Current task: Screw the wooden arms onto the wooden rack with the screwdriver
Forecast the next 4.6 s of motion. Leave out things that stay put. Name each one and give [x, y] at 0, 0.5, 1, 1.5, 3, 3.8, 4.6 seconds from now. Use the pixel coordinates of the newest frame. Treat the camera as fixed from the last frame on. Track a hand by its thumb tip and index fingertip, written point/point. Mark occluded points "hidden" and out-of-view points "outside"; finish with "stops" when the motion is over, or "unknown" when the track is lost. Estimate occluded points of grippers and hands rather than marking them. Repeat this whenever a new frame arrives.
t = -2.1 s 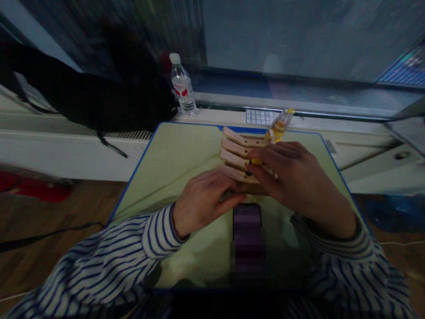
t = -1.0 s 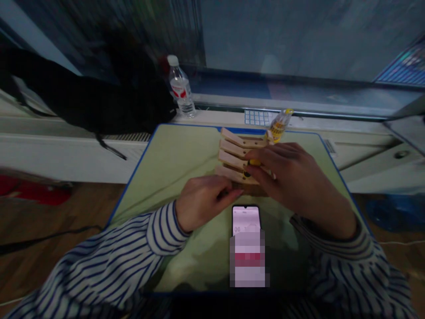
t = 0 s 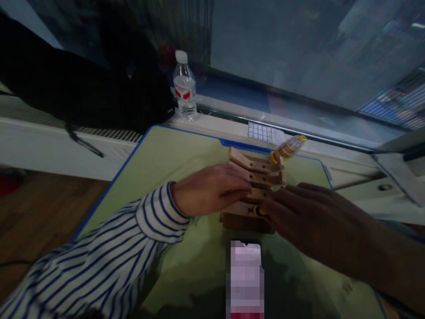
left hand: [251, 195]/[256, 197] [252, 201]/[258, 201] [253, 200]/[261, 200] [267, 219]/[261, 209] [261, 214]/[262, 210] [269, 218]/[262, 207] [264, 217]/[260, 209]
right hand: [288, 212]/[267, 215] [274, 216]/[268, 222] [275, 209]/[271, 214] [266, 212]/[264, 206] [280, 212]/[262, 204] [278, 209]/[266, 199] [283, 210]/[248, 201]

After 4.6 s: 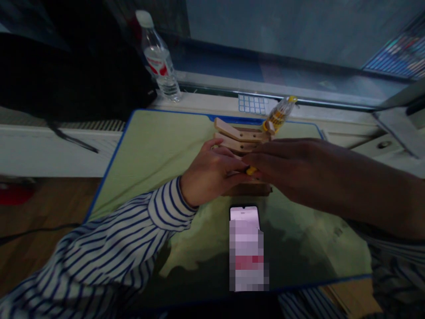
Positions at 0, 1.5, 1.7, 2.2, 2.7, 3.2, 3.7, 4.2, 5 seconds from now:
right hand: [266, 166]/[232, 164] [255, 179]/[234, 155] [257, 177]/[237, 166] [258, 175]/[237, 163] [255, 176]/[234, 161] [250, 180]/[232, 152] [251, 180]/[238, 164] [252, 177]/[243, 162] [256, 180]/[233, 163]

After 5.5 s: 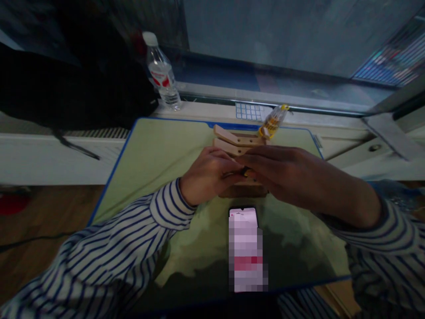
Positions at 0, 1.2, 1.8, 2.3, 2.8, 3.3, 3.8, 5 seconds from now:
yellow and black screwdriver: [246, 172] [248, 169] [247, 170] [245, 169] [244, 167] [244, 169] [247, 167] [251, 162]

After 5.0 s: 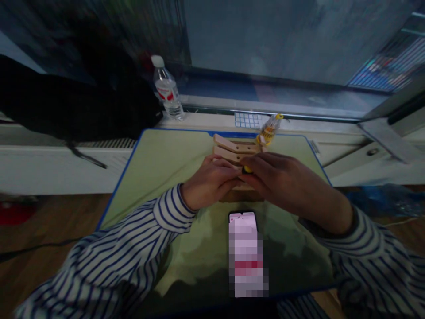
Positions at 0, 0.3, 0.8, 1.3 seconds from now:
yellow and black screwdriver: [247, 168] [267, 169] [298, 201] [297, 218]
left hand: [240, 182]/[244, 183] [237, 174]/[241, 169] [211, 148]/[208, 142] [214, 147]/[208, 141]
right hand: [245, 182]/[238, 169] [263, 179]/[257, 166] [316, 212]/[316, 197] [309, 232]/[308, 221]

